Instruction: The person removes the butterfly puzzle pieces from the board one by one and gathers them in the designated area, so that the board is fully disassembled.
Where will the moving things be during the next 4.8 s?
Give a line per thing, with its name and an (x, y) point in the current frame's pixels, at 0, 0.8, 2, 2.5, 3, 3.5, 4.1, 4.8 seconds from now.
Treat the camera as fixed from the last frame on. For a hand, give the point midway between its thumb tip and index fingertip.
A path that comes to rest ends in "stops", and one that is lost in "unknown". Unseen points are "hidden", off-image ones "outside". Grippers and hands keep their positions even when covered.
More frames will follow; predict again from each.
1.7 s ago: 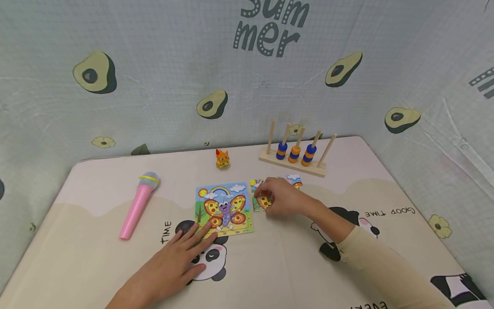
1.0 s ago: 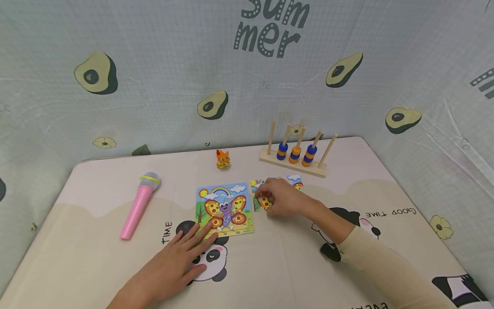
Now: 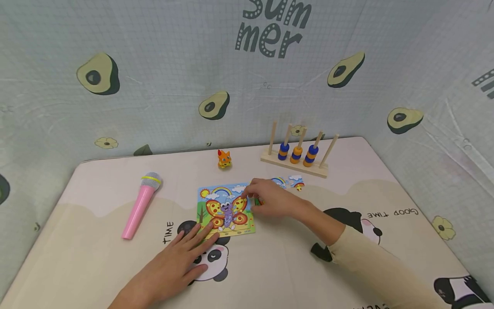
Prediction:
puzzle piece with purple butterfly face: (226, 208) (226, 208) (226, 206) (225, 205) (225, 205) (226, 204) (226, 204) (235, 203)
right hand: (244, 204) (229, 208) (220, 207) (221, 208) (220, 209) (219, 210) (218, 212) (229, 209)

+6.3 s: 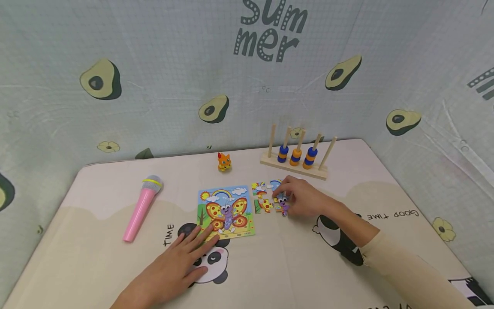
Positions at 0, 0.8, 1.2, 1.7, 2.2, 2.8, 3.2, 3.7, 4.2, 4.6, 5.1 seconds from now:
right hand: (278, 205) (279, 204) (277, 204) (267, 203) (247, 207) (235, 210) (234, 211) (232, 214) stops

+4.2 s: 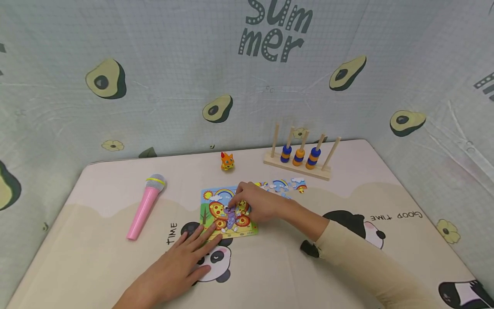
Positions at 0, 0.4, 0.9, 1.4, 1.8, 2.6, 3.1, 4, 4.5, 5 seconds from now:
puzzle piece with yellow spotted wing: (242, 207) (242, 207) (242, 206) (248, 204) (251, 204) (277, 203) (296, 202) (306, 201) stops
right hand: (236, 213) (234, 215) (235, 214) (241, 212) (245, 210) (272, 206) (291, 203) (303, 204) stops

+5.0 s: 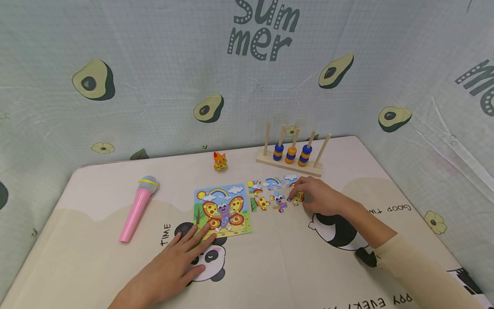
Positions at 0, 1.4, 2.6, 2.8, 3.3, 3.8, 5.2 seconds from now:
right hand: (294, 202) (248, 209) (211, 224) (209, 225) (209, 225) (208, 225) (205, 227)

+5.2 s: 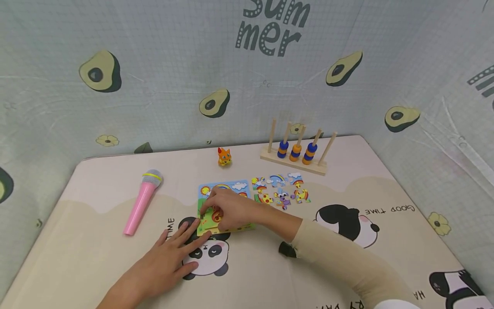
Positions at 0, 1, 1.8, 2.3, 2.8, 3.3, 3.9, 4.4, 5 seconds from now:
green corner puzzle piece with orange wing: (211, 220) (236, 218) (263, 218) stops
right hand: (208, 222) (231, 220) (259, 220) (264, 221) (263, 223) (263, 223) (251, 216) (227, 218) (220, 221)

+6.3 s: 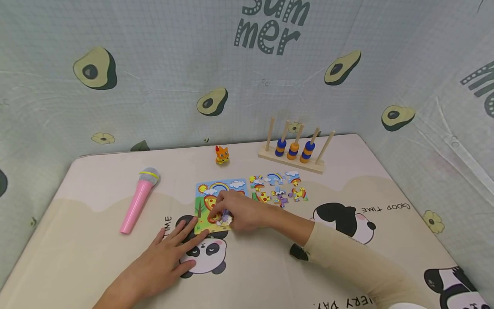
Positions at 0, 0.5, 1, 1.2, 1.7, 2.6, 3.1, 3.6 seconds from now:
puzzle piece with purple butterfly tail: (223, 219) (223, 218) (224, 217) (228, 216) (242, 215) (267, 210) (279, 212) (284, 213)
right hand: (220, 221) (217, 223) (221, 222) (224, 221) (237, 219) (263, 214) (276, 215) (282, 216)

